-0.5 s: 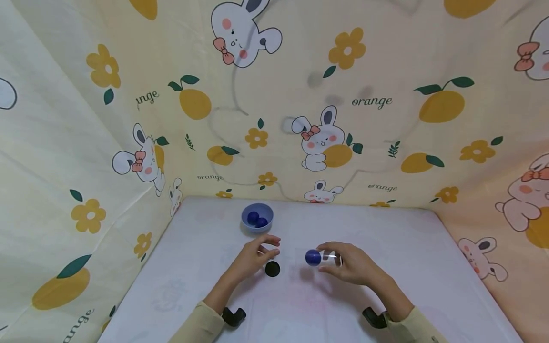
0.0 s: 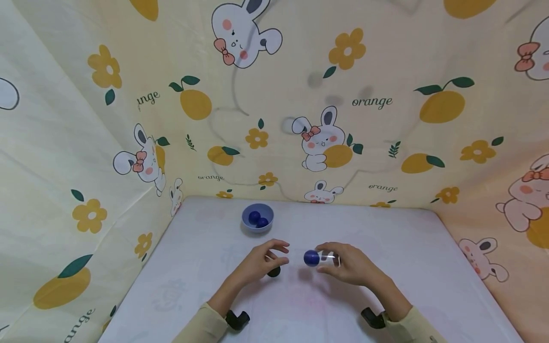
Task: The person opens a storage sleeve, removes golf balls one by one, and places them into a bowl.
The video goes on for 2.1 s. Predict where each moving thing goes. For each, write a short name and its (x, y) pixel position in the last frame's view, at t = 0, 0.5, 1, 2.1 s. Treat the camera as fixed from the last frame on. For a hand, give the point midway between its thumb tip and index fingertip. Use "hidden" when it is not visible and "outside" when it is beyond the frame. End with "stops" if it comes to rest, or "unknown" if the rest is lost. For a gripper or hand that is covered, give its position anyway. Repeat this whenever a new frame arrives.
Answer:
blue golf ball: (311, 258) (311, 258) (312, 258) (292, 256)

